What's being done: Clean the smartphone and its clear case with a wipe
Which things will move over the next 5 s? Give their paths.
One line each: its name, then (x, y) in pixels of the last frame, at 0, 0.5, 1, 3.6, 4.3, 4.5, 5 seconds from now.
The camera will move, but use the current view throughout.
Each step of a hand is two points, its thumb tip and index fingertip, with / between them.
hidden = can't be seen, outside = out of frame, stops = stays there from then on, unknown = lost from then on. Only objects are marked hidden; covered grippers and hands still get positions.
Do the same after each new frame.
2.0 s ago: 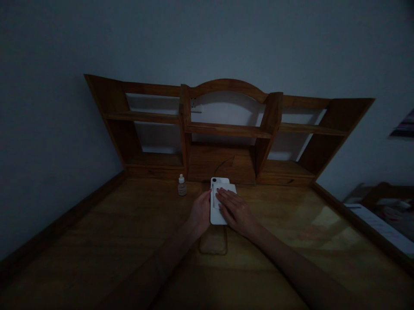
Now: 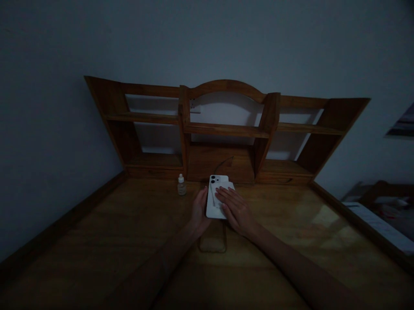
left hand: (209, 189)/(218, 186) (208, 188)/(221, 188) (212, 188)/(224, 188) (214, 188)/(225, 190) stops

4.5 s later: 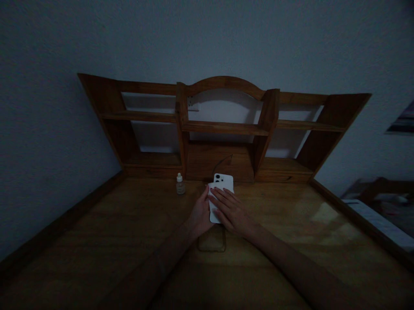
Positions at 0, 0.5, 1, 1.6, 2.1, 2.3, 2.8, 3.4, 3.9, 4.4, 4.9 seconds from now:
right hand: (217, 212)/(209, 196) (217, 211)/(209, 196) (218, 210)/(209, 195) (219, 208)/(210, 194) (219, 208)/(211, 196) (219, 207)/(212, 195) (219, 208)/(211, 195) (220, 208)/(211, 195) (219, 208)/(211, 195) (222, 206)/(213, 194) (223, 204)/(215, 190)

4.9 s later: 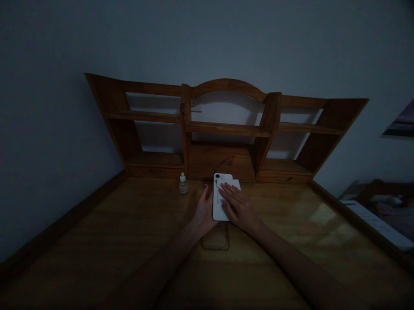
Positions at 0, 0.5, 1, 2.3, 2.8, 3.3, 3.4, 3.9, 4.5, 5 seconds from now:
white smartphone: (223, 197) (225, 200) (217, 192) (218, 194) (213, 192) (216, 194) (215, 194) (214, 193) (213, 194) (220, 198)
white wipe: (228, 193) (233, 189) (218, 202) (215, 204) (222, 198) (215, 202) (218, 201) (223, 201) (222, 202) (221, 208)
left hand: (211, 186)/(224, 184) (214, 187)/(229, 189) (204, 184)/(220, 186) (204, 184)/(226, 190) (200, 184)/(218, 186) (203, 185)/(224, 188) (202, 185)/(220, 187) (200, 184)/(220, 186) (204, 185)/(220, 187) (214, 191)/(225, 194)
right hand: (226, 204)/(218, 190) (230, 198)/(224, 182) (220, 217)/(208, 205) (217, 221)/(206, 211) (224, 217)/(214, 209) (220, 221)/(209, 211) (222, 220)/(212, 211) (227, 222)/(217, 211) (228, 222)/(217, 212) (224, 222)/(212, 209)

